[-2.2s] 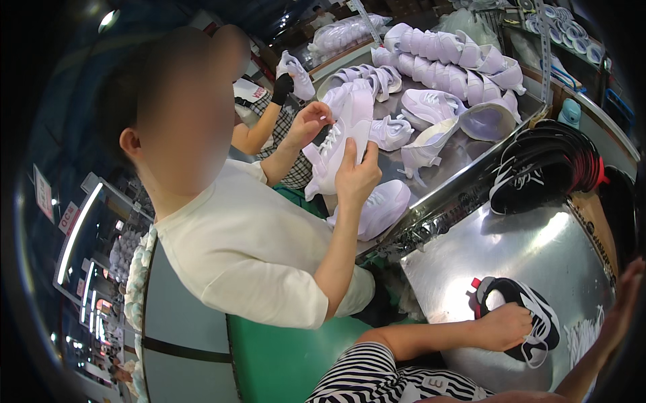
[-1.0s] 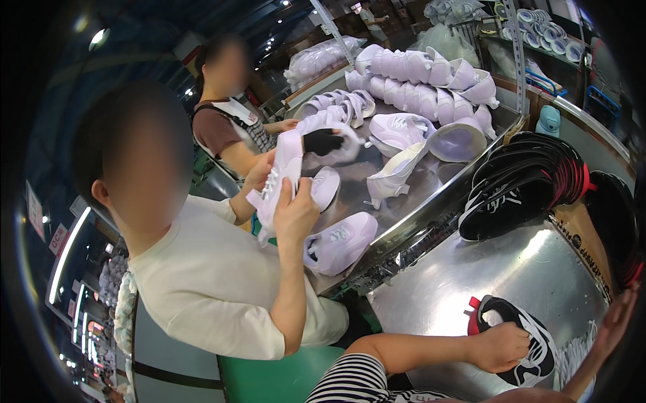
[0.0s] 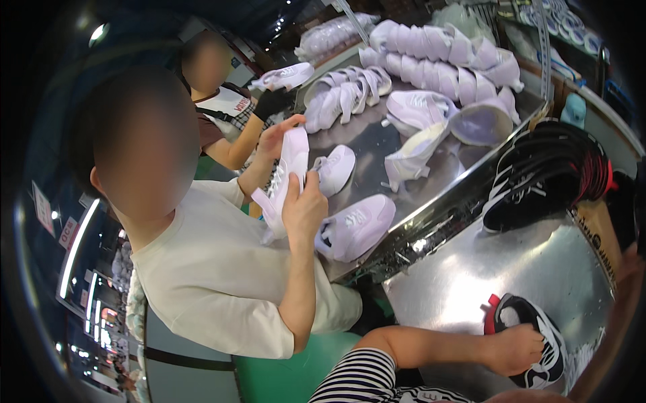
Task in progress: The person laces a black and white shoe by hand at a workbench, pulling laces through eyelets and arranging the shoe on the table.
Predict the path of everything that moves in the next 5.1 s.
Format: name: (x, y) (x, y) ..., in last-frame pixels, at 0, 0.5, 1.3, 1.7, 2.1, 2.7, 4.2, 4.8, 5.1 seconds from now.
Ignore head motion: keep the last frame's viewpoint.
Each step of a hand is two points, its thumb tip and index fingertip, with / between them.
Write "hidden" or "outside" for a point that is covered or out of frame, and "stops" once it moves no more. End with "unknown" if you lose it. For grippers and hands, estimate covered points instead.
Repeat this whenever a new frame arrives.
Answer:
white shoelace: (547, 349) (543, 344) (540, 348) (539, 347) hidden hidden (535, 355) stops
right hand: (604, 281)/(600, 271) (557, 343)/(561, 338) (551, 349)/(555, 341) (554, 348)/(558, 341) unknown

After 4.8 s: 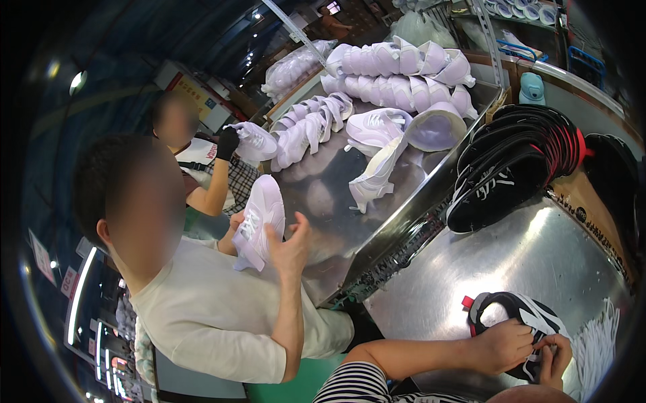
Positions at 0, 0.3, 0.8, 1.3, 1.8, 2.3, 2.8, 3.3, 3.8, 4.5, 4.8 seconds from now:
black and white shoe upper: (518, 330) (517, 332) (515, 328) (516, 333) (508, 330) (516, 333) (520, 334) (517, 335) (521, 349) (508, 340) (511, 341)
white shoelace: (535, 345) (535, 347) (528, 339) (515, 343) (511, 340) (532, 344) (532, 352) (537, 350) (535, 373) (523, 352) (522, 356)
left hand: (521, 360)/(522, 353) (520, 361)/(523, 354) (513, 357)/(513, 354) (509, 357)/(511, 354) (507, 357)/(502, 360) (516, 365)/(519, 360) (515, 369)/(518, 364) (513, 364)/(511, 363) (508, 368)/(522, 356) (522, 337)/(521, 315) (519, 344)/(521, 318)
right hand: (547, 349)/(547, 343) (544, 351)/(545, 345) (533, 343)/(535, 333) (522, 349)/(528, 337) (514, 350)/(520, 344) (533, 355)/(536, 346) (532, 356)/(535, 345) (567, 317)/(567, 320) (551, 365)/(555, 355) (530, 338)/(533, 329) (535, 354)/(538, 348)

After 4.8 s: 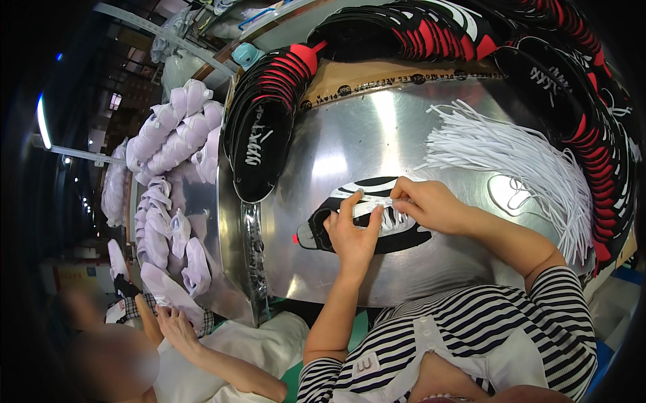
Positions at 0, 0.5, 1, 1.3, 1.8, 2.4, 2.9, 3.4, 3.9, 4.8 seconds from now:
black and white shoe upper: (367, 216) (368, 213) (376, 214) (380, 205) (381, 204) (377, 213) (374, 215) (379, 204) stops
white shoelace: (390, 215) (388, 214) (395, 201) (401, 183) (400, 187) (393, 197) (379, 213) (388, 205) stops
left hand: (381, 210)/(360, 195) (376, 214)/(361, 195) (375, 205)/(363, 188) (383, 194)/(367, 178) (383, 195)/(363, 174) (385, 208)/(368, 182) (374, 213)/(364, 193) (361, 198)/(358, 186) (372, 231)/(367, 224) (383, 228)/(372, 218)
right hand: (397, 203)/(398, 196) (394, 203)/(394, 191) (413, 138)/(404, 129) (468, 43)/(451, 32) (420, 123)/(412, 121) (405, 189)/(398, 183) (388, 216)/(381, 210) (389, 260)/(382, 254) (391, 237)/(394, 232) (403, 232)/(406, 223)

